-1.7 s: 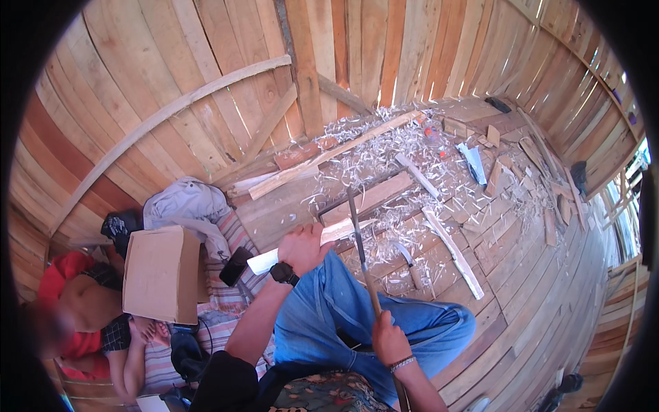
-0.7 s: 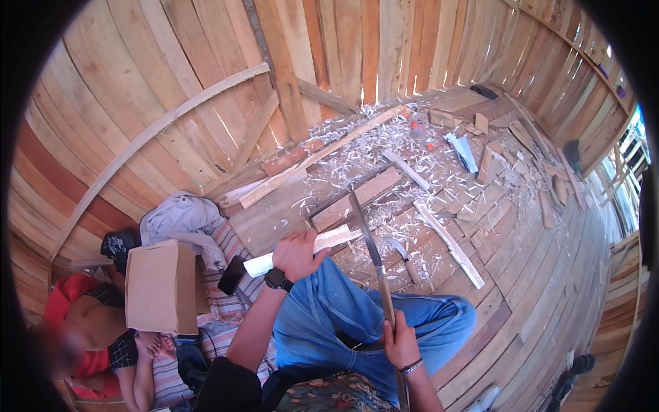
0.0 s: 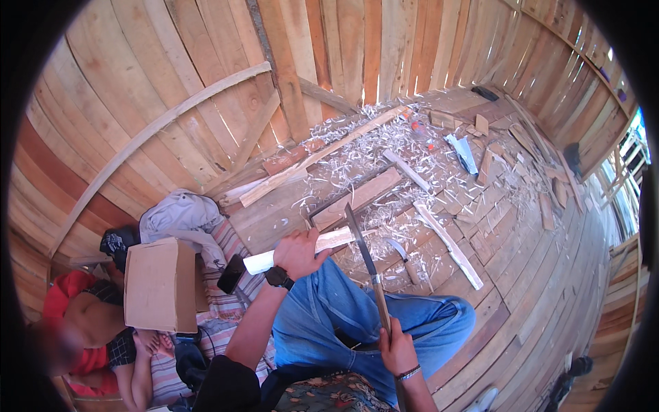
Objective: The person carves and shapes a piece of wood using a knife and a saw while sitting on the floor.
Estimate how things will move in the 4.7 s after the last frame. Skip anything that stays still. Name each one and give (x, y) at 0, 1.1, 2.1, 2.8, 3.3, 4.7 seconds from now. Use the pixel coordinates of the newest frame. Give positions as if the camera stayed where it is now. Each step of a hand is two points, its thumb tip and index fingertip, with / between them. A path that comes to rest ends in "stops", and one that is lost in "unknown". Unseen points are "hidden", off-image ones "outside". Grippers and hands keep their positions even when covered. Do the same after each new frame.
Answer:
long wooden-handled saw: (376, 281) (377, 285) (365, 269) (361, 253) (383, 276) (376, 281)
right hand: (383, 331)/(386, 321) (382, 336)/(387, 327) (373, 312)/(380, 308) (369, 294)/(376, 287) (389, 327)/(393, 323) (384, 330)/(388, 327)

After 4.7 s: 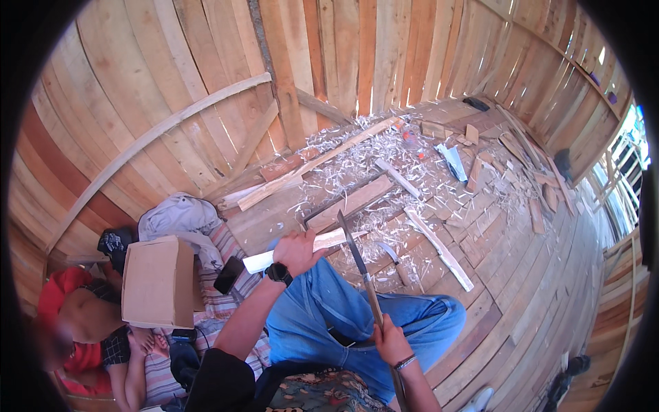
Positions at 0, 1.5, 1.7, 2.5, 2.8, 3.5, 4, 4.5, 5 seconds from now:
long wooden-handled saw: (367, 279) (374, 273) (370, 274) (368, 281) (363, 270) (374, 266) (368, 276) (355, 261) (379, 240)
right hand: (376, 327)/(379, 324) (383, 320)/(390, 307) (381, 323)/(387, 309) (379, 328)/(386, 316) (372, 314)/(377, 306) (383, 315)/(389, 303) (379, 323)/(384, 315) (372, 300)/(375, 294) (386, 288)/(393, 279)

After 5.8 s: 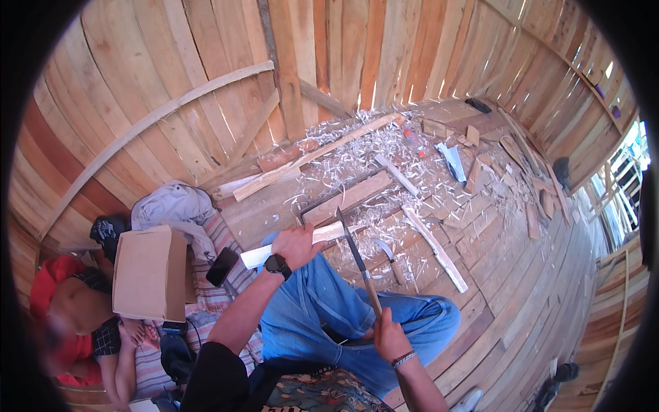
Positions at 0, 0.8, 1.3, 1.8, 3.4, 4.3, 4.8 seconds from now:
long wooden-handled saw: (366, 276) (348, 236) (367, 262) (367, 280) (366, 226) (356, 287) (348, 273)
left hand: (325, 243)/(306, 234) (322, 241)/(305, 233) (322, 243)/(308, 235) (313, 246)/(302, 242) stops
right hand: (377, 324)/(383, 316) (361, 275)/(364, 266) (375, 317)/(382, 305) (374, 330)/(381, 320) (367, 289)/(376, 275) (366, 340)/(372, 326) (362, 325)/(364, 313)

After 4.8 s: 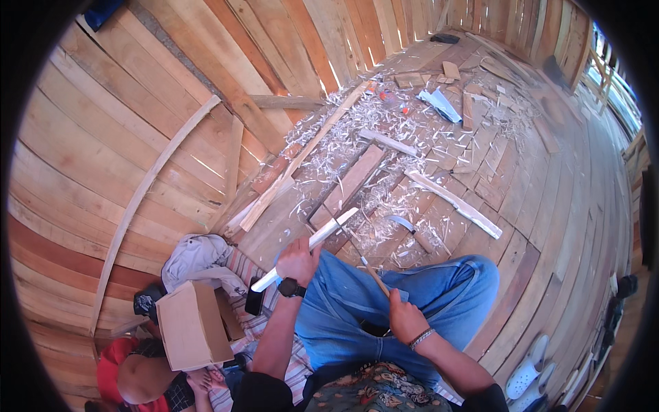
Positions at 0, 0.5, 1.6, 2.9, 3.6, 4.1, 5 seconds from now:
long wooden-handled saw: (366, 264) (355, 248) (358, 250) (367, 243) (374, 269) (377, 271) (377, 276)
right hand: (396, 311)/(394, 298) (375, 280)/(372, 264) (366, 285)/(374, 277) (390, 291)/(395, 284) (393, 314)/(398, 303) (397, 316)/(402, 306) (397, 318)/(402, 312)

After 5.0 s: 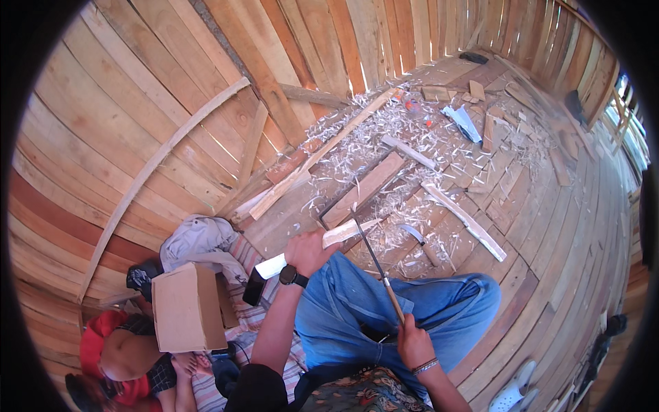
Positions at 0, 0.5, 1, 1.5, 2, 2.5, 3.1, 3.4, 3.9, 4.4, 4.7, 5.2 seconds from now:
pale wooden slat workpiece: (311, 248) (316, 250) (315, 248) (312, 249) (321, 247) (346, 267) (360, 270) (354, 267) (359, 243) (364, 235) (375, 181) (411, 112)
long wooden-handled saw: (386, 282) (378, 258) (367, 242) (393, 226) (443, 181) (449, 200) (449, 200) (449, 200) (442, 199) stops
curved carving knife: (423, 243) (423, 243) (423, 243) (423, 243) (423, 243) (423, 243) (423, 243) (423, 243) (423, 243) (420, 244) (428, 231) (478, 242)
small pointed wood offcut: hidden hidden hidden (366, 225) (384, 220) (419, 246) (435, 248) (502, 262) (489, 288) hidden hidden hidden
left hand: (341, 246)/(323, 238) (339, 248)/(325, 242) (337, 244)/(320, 241) (339, 243)/(320, 239) (344, 246)/(322, 243) (371, 269)/(351, 261) (377, 273)/(365, 267) (363, 256)/(363, 248) (360, 226)/(364, 226) (361, 220)/(363, 218) (368, 179)/(364, 171) (391, 114)/(387, 93)
right hand: (400, 326)/(405, 320) (394, 302)/(400, 297) (381, 286)/(386, 276) (401, 278)/(408, 270) (460, 210)/(462, 198) (420, 260)/(428, 234) (437, 257)/(432, 250) (498, 262)/(497, 264) (452, 239)/(458, 238) (419, 257)/(426, 251) (422, 237)/(420, 241) (446, 238)/(453, 237)

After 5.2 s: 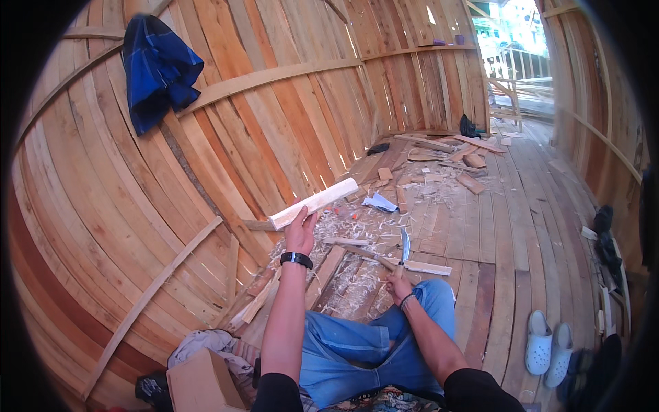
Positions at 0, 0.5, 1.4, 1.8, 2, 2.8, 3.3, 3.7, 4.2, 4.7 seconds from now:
pale wooden slat workpiece: (314, 203) (353, 228) (330, 262) (344, 257) (338, 252) (346, 274) (344, 289) (337, 292) (342, 291) (345, 292)
curved carving knife: (403, 261) (419, 206) (359, 249) (355, 251) (351, 254) (356, 271) (352, 284) (347, 271) (352, 273) (356, 268)
left hand: (304, 208)/(300, 199) (330, 236)/(338, 226) (339, 280)/(346, 278) (344, 284)/(353, 280) (340, 282)/(348, 277) (347, 298)/(352, 293) (346, 310)/(351, 306) (339, 313)/(344, 310) (345, 314)/(348, 312) (346, 315)/(349, 312)
right hand: (386, 276)/(391, 273) (393, 210)/(401, 215) (365, 266)/(373, 261) (363, 266)/(374, 265) (359, 269)/(371, 268) (360, 286)/(368, 284) (357, 297)/(365, 293) (353, 283)/(364, 283) (358, 284)/(368, 285) (359, 279)/(370, 281)

